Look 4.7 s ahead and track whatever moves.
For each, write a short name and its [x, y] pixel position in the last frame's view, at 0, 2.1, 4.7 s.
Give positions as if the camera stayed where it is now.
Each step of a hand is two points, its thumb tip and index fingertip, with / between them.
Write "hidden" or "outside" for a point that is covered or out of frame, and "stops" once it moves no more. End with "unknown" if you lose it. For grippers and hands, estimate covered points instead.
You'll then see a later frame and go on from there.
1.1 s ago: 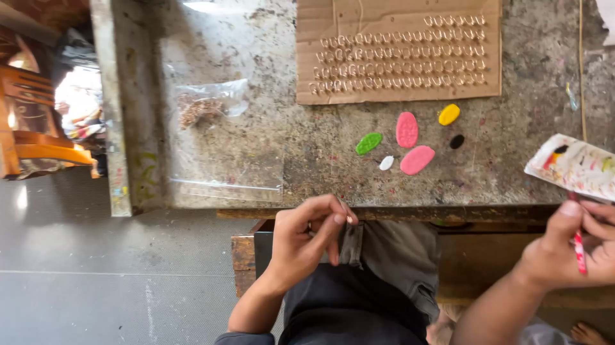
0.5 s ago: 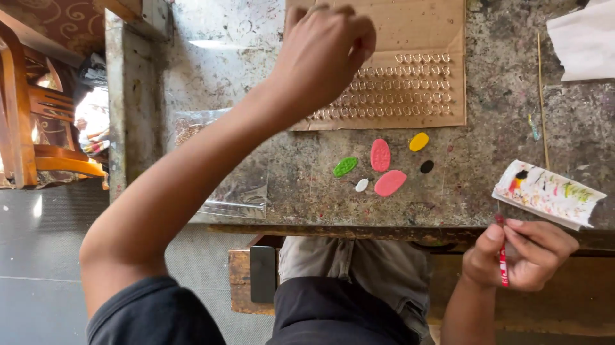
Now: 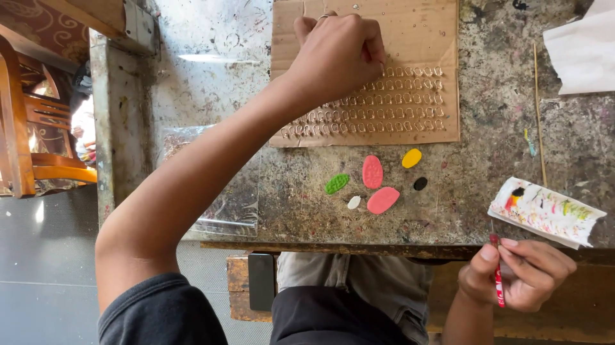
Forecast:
small clear plastic bag of gold earrings: [183, 142] hidden [220, 174]
small gold earring: [382, 70] [368, 82] [368, 82]
left hand: [365, 61]/[374, 69] [232, 140]/[227, 118] [199, 175]/[215, 157]
right hand: [497, 248]/[506, 256] [499, 256]/[509, 253] [504, 242]/[505, 236]

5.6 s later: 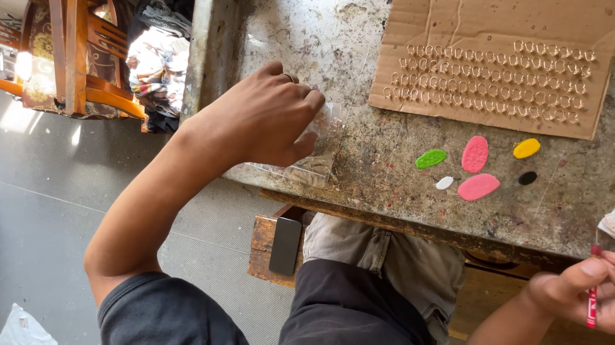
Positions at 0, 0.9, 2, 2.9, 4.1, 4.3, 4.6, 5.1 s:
red-handled needle painting tool: [593, 290] [593, 289] [595, 288] [598, 293] [595, 303] [570, 276] [560, 262] [572, 254]
small clear plastic bag of gold earrings: [325, 123] [311, 113] [284, 94] stops
small gold earring: hidden hidden hidden hidden [387, 204] [385, 204] [382, 200] [390, 231]
bunch of gold earrings: hidden [337, 128] [351, 126] [347, 132] stops
left hand: [318, 136]/[297, 120] [304, 132]/[298, 112] [340, 127]/[349, 125] [367, 151]/[379, 148] [373, 197]/[380, 200] [375, 202]/[376, 202] [380, 204]/[373, 202] [388, 234]/[381, 225]
right hand: [601, 266]/[595, 262] [604, 267]/[598, 265] [611, 263]/[607, 269] outside/[610, 274] [604, 283]/outside [559, 251]/[580, 258] [545, 233]/[567, 240] [553, 228]/[568, 234]

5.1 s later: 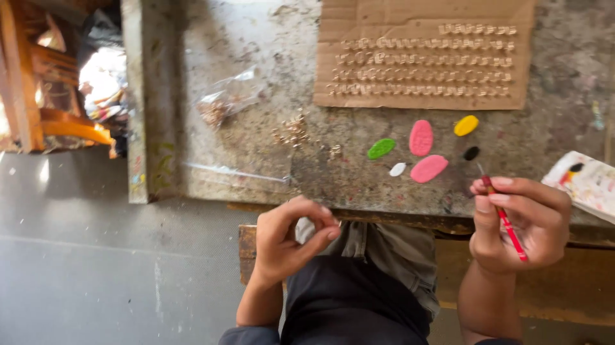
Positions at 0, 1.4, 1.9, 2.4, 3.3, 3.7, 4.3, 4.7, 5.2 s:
red-handled needle painting tool: [504, 217] [463, 169] [458, 169] [462, 172] [401, 224] [394, 224] stops
small gold earring: [338, 223] [344, 206] [345, 204] [344, 200] [344, 205] stops
left hand: [337, 226]/[328, 219] [342, 203]/[340, 203] [341, 201]/[340, 203] [341, 199]/[339, 200] [341, 205]/[337, 204] stops
right hand: [484, 195]/[499, 199] [438, 147]/[447, 153] [434, 147]/[443, 153] [438, 150]/[451, 156] [363, 207]/[375, 212] [357, 210]/[369, 213] stops

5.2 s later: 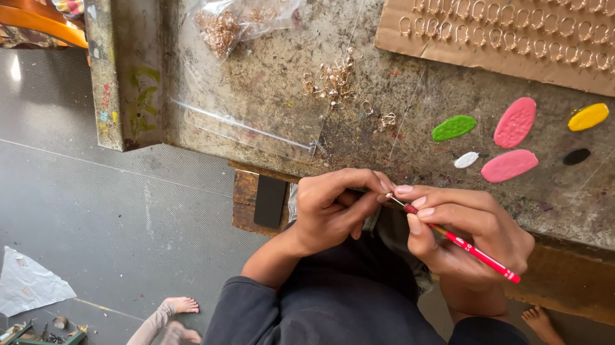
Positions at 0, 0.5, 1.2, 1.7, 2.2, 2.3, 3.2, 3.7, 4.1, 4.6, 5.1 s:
red-handled needle painting tool: [459, 241] [459, 241] [459, 240] [459, 241] [458, 242] [459, 243] [460, 243] [460, 242] [465, 244] [432, 237] [436, 266]
small gold earring: [388, 196] [388, 196] [388, 196] [388, 197] [387, 197] [388, 197] [387, 197] [388, 197] [390, 199] [388, 214] [395, 248]
left hand: [383, 194]/[381, 191] [382, 195]/[381, 192] [382, 196]/[380, 194] [382, 195]/[380, 194] [383, 196]/[379, 193] [383, 195]/[379, 193] [382, 196]/[380, 193] [383, 197]/[379, 195] [383, 199]/[378, 195] [386, 211]/[381, 210] [395, 242]/[393, 227]
right hand: [414, 209]/[426, 215] [414, 208]/[427, 214] [414, 210]/[427, 215] [413, 213]/[425, 216] [413, 212]/[424, 217] [413, 211]/[426, 217] [414, 213]/[425, 217] [414, 213]/[428, 216] [421, 216]/[429, 211] [401, 206]/[399, 206] [419, 255]/[399, 244]

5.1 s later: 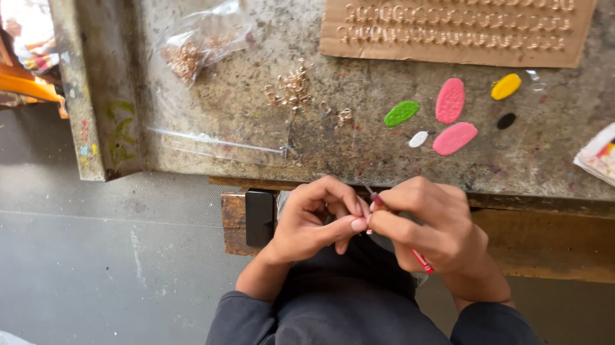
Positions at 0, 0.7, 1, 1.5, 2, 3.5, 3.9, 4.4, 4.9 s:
red-handled needle painting tool: [404, 235] outside outside [591, 199] [590, 242] [599, 124] [596, 103] [601, 153] [580, 145]
small gold earring: [369, 228] [363, 207] [362, 205] [358, 198] [366, 197] [356, 209] [361, 203] [360, 202] [361, 195]
left hand: [369, 224]/[365, 211] [354, 203]/[353, 207] [357, 198]/[353, 201] [352, 193]/[346, 192] [358, 190]/[353, 196] [351, 200]/[349, 204] [358, 195]/[352, 198] [357, 192]/[352, 196] [357, 185]/[355, 189]
right hand: [386, 227]/[371, 223] [610, 207]/outside outside [612, 206]/[603, 199] [568, 217]/[561, 199] [566, 108]/[573, 106] [558, 87]/[563, 90] [568, 132]/[572, 137] [550, 129]/[557, 128]

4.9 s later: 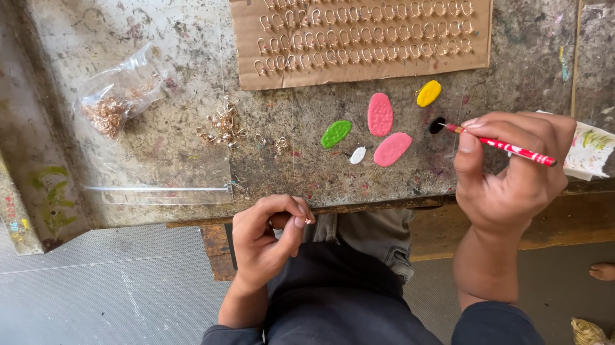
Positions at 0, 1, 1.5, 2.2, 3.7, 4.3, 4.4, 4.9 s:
red-handled needle painting tool: [499, 144] [501, 174] [370, 238] [365, 239] [364, 241] stops
right hand: [469, 132]/[478, 128] [477, 176]/[478, 165] [328, 224]/[339, 228] [326, 226]/[336, 226] [328, 231]/[336, 229] [331, 240]/[338, 233] stops

